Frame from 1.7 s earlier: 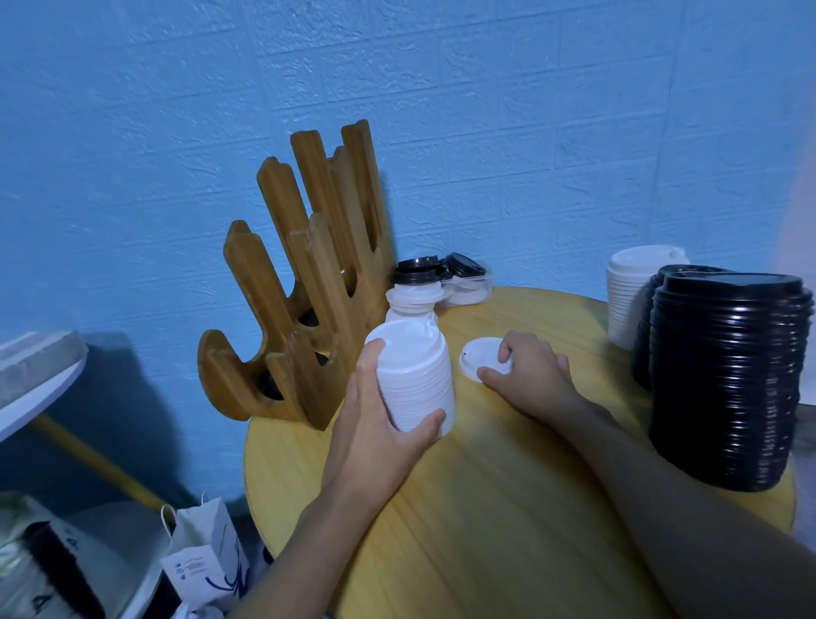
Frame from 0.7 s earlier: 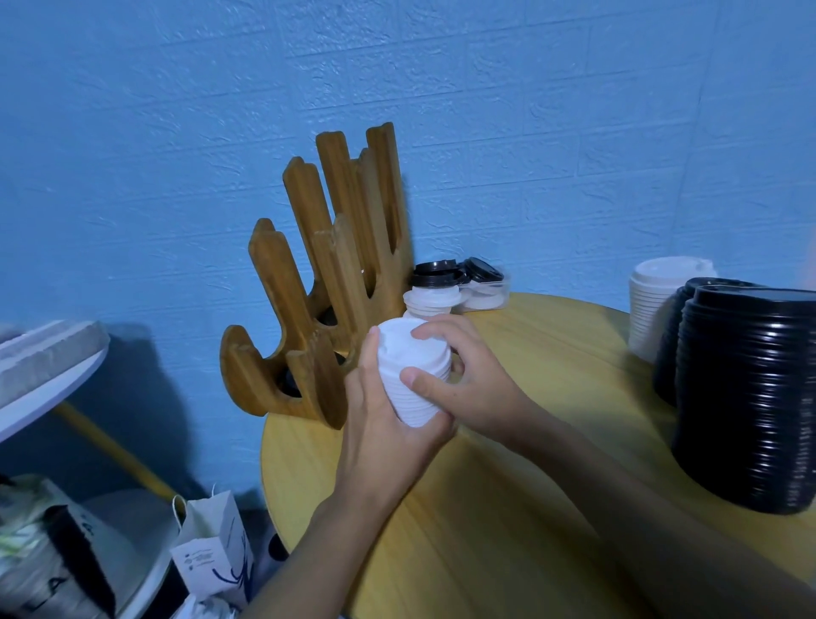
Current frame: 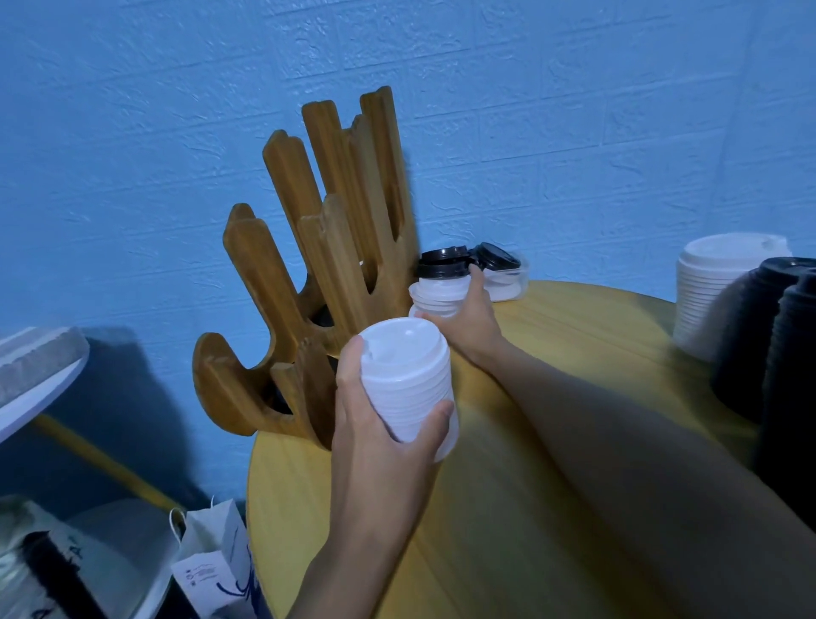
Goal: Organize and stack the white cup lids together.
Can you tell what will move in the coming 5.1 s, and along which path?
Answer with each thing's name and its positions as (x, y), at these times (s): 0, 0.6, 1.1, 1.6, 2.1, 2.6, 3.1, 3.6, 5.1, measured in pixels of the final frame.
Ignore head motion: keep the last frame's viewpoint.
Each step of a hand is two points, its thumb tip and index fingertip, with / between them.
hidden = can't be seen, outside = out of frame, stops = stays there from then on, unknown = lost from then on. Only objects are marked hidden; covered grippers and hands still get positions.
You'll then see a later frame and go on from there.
white cup lid: (441, 292) (450, 297) (493, 364) (495, 314) (416, 349) hidden hidden hidden hidden
white cup lid: hidden hidden hidden (491, 389) (491, 389) (491, 389) (484, 384) (496, 319) (419, 344)
left hand: (449, 410)/(366, 333) (451, 412)/(365, 330) (448, 411)/(360, 335) (451, 410)/(362, 334) (465, 409)/(345, 325) (465, 417)/(384, 341) (452, 411)/(370, 340) (458, 414)/(378, 341) (472, 418)/(349, 326)
right hand: (409, 313)/(468, 263) (425, 322)/(465, 289) (460, 388)/(501, 311) (465, 323)/(488, 290) (407, 359)/(400, 331) (467, 318)/(456, 297) (465, 411)/(472, 367) (465, 367)/(495, 274) (411, 387)/(430, 292)

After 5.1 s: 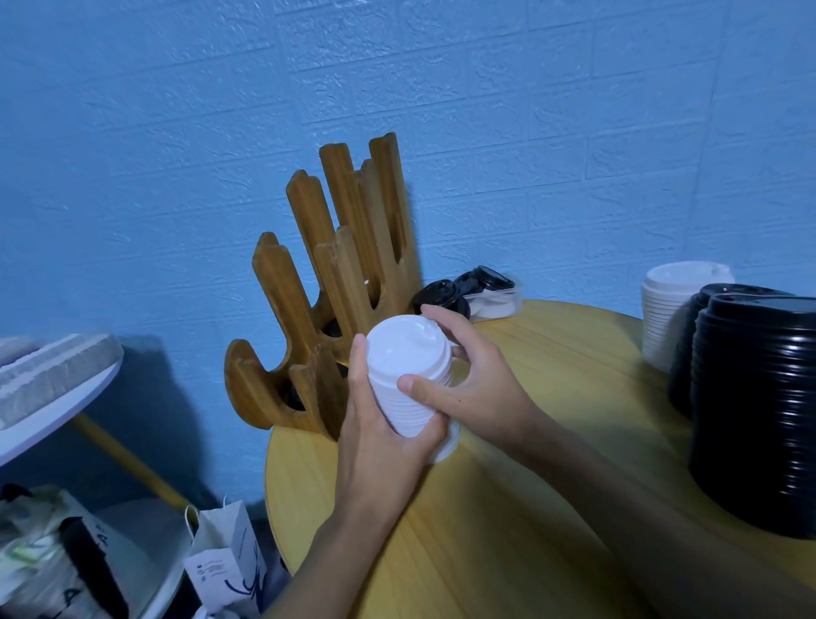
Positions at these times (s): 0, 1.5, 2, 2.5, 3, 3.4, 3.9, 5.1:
stack of white cup lids: (411, 393) (418, 393) (395, 383) (398, 381) (395, 384) (403, 386) (417, 402) (423, 392)
white cup lid: (437, 346) (437, 346) (437, 346) (431, 348) (470, 375) (481, 357) (417, 343) hidden
white cup lid: hidden hidden hidden hidden hidden hidden (470, 371) (497, 333)
left hand: (452, 411)/(354, 334) (453, 414)/(372, 340) (435, 405)/(366, 349) (436, 406)/(367, 351) (435, 406)/(365, 350) (440, 411)/(369, 350) (459, 414)/(355, 330) (456, 421)/(375, 335)
right hand: (402, 384)/(421, 309) (397, 381)/(419, 329) (442, 372)/(452, 334) (416, 364)/(423, 335) (460, 391)/(475, 354) (468, 373)/(488, 346) (418, 357)/(418, 336) (481, 342)/(500, 330)

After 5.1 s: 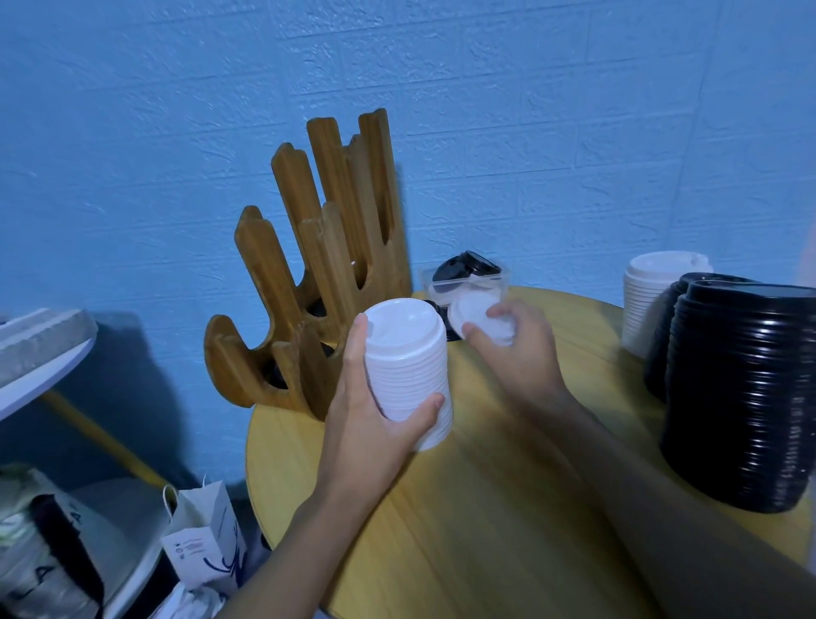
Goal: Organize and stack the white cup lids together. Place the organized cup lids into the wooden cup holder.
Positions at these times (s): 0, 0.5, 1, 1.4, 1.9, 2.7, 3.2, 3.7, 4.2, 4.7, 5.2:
stack of white cup lids: (407, 370) (399, 375) (455, 351) (544, 303) (579, 287) stops
white cup lid: (482, 315) (388, 324) hidden hidden hidden hidden hidden hidden hidden hidden hidden
black cup lid: (418, 315) (418, 315) (418, 315) (418, 315) (418, 315) (418, 315) (437, 324) (435, 339) (438, 352) (431, 352) (435, 368)
black cup lid: (449, 320) (449, 320) (449, 320) (449, 320) (449, 320) (449, 320) (454, 341) (483, 320) (447, 339) hidden hidden
clear plastic container: (465, 283) (465, 283) (465, 283) (465, 283) (465, 283) (465, 283) (465, 283) (465, 283) (465, 283) (465, 283) (446, 295)
left hand: (439, 400)/(360, 312) (441, 397)/(348, 327) (487, 392)/(424, 321) (559, 339)/(516, 302) (573, 330)/(552, 284) (427, 351)/(409, 304) (433, 347)/(420, 309) (440, 350)/(422, 339) (449, 360)/(445, 326) (437, 349)/(422, 325) (450, 378)/(435, 351)
right hand: (467, 324)/(486, 313) (377, 337)/(375, 317) (444, 328)/(435, 296) (550, 277)/(543, 255) (586, 259)/(582, 234) (460, 351)/(468, 323) (449, 346)/(463, 338) (473, 324)/(495, 320) (449, 341)/(444, 331) (441, 297)/(446, 274) (445, 312)/(444, 310)

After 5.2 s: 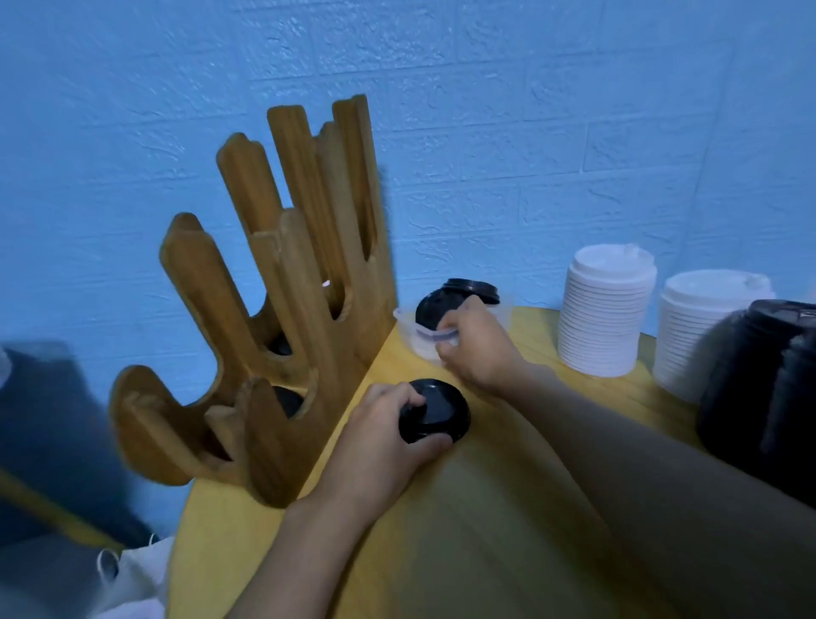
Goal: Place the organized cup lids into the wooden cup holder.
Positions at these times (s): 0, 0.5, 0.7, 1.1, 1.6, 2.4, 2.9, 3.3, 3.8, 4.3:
black cup lid: (432, 419) outside outside outside outside outside outside outside outside outside
clear plastic container: (449, 329) (500, 477) (502, 573) stops
black cup lid: (472, 290) (472, 290) (472, 290) (486, 358) (476, 341) (453, 509) hidden hidden hidden hidden
black cup lid: (440, 309) (440, 309) (440, 309) (440, 309) (440, 309) (440, 309) (455, 387) (455, 381) (470, 345) (458, 497)
left hand: (454, 433)/(432, 397) outside/(443, 585) outside/(458, 613) outside outside outside/(397, 539) outside/(431, 574) outside/(432, 572) outside/(433, 574) outside/(384, 538)
right hand: (442, 342)/(440, 339) (493, 475)/(491, 503) (484, 459)/(489, 436) (493, 403)/(511, 394) (480, 421)/(511, 393) outside/(453, 599) (478, 480)/(467, 431) (444, 465)/(447, 414) (456, 434)/(476, 376) outside/(449, 577)

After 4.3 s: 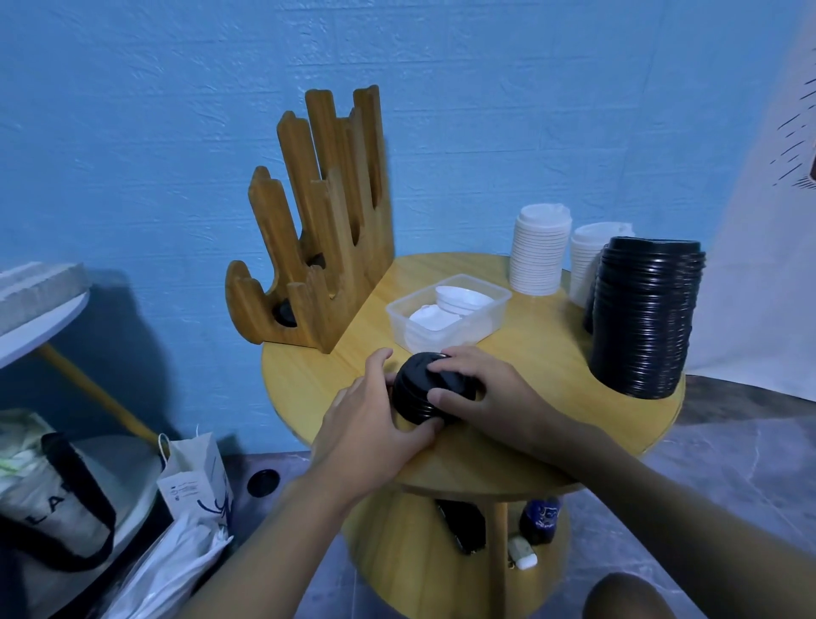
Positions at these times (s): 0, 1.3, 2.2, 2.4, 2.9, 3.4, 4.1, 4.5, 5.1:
black cup lid: (427, 400) (402, 341) (396, 338) stops
clear plastic container: (449, 315) (492, 342) (440, 369) (436, 370) (425, 376) (421, 377) (430, 375) stops
white cup lid: (464, 300) (464, 300) (556, 349) (529, 383) (520, 415) (520, 415) (520, 415) hidden hidden
white cup lid: (435, 319) (435, 319) (435, 319) (435, 319) (435, 319) (415, 368) (529, 380) (519, 399) (526, 401)
left hand: (442, 415)/(391, 344) (404, 354)/(384, 311) (437, 413)/(387, 386) (432, 412)/(384, 377) (430, 410)/(369, 348) stops
right hand: (430, 396)/(424, 366) (496, 373)/(489, 374) (569, 331)/(565, 315) (551, 383)/(555, 373) (445, 358)/(445, 341) (401, 394)/(412, 354) (512, 401)/(514, 362) (504, 413)/(499, 377) (508, 423)/(508, 355)

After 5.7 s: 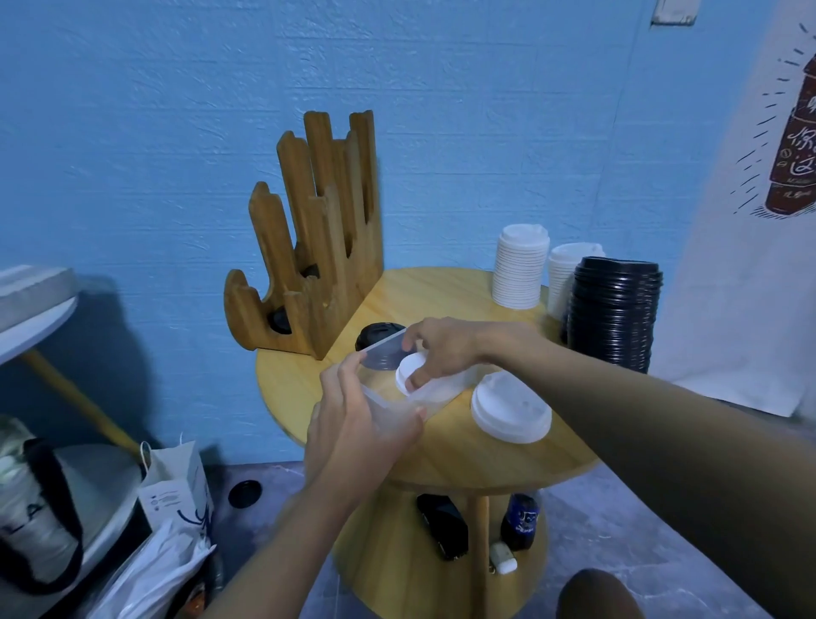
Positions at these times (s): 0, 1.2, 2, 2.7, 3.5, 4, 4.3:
black cup lid: (383, 345) (383, 345) (383, 345) (383, 345) (383, 345) (383, 345) (400, 346)
clear plastic container: (418, 374) (421, 374) (458, 278) (437, 267) (437, 259) stops
white cup lid: (418, 374) (503, 397) (486, 358) (455, 311) (452, 298) (438, 291) (442, 291)
left hand: (421, 414)/(366, 354) (425, 412)/(370, 354) (467, 287)/(432, 274) (410, 274)/(408, 258) (421, 262)/(421, 257) (429, 299)/(426, 297) (416, 355)/(408, 334)
right hand: (402, 387)/(403, 348) (497, 407)/(490, 381) (484, 373)/(480, 348) (448, 321)/(448, 304) (450, 315)/(453, 294) (446, 313)/(450, 283) (450, 334)/(457, 308)

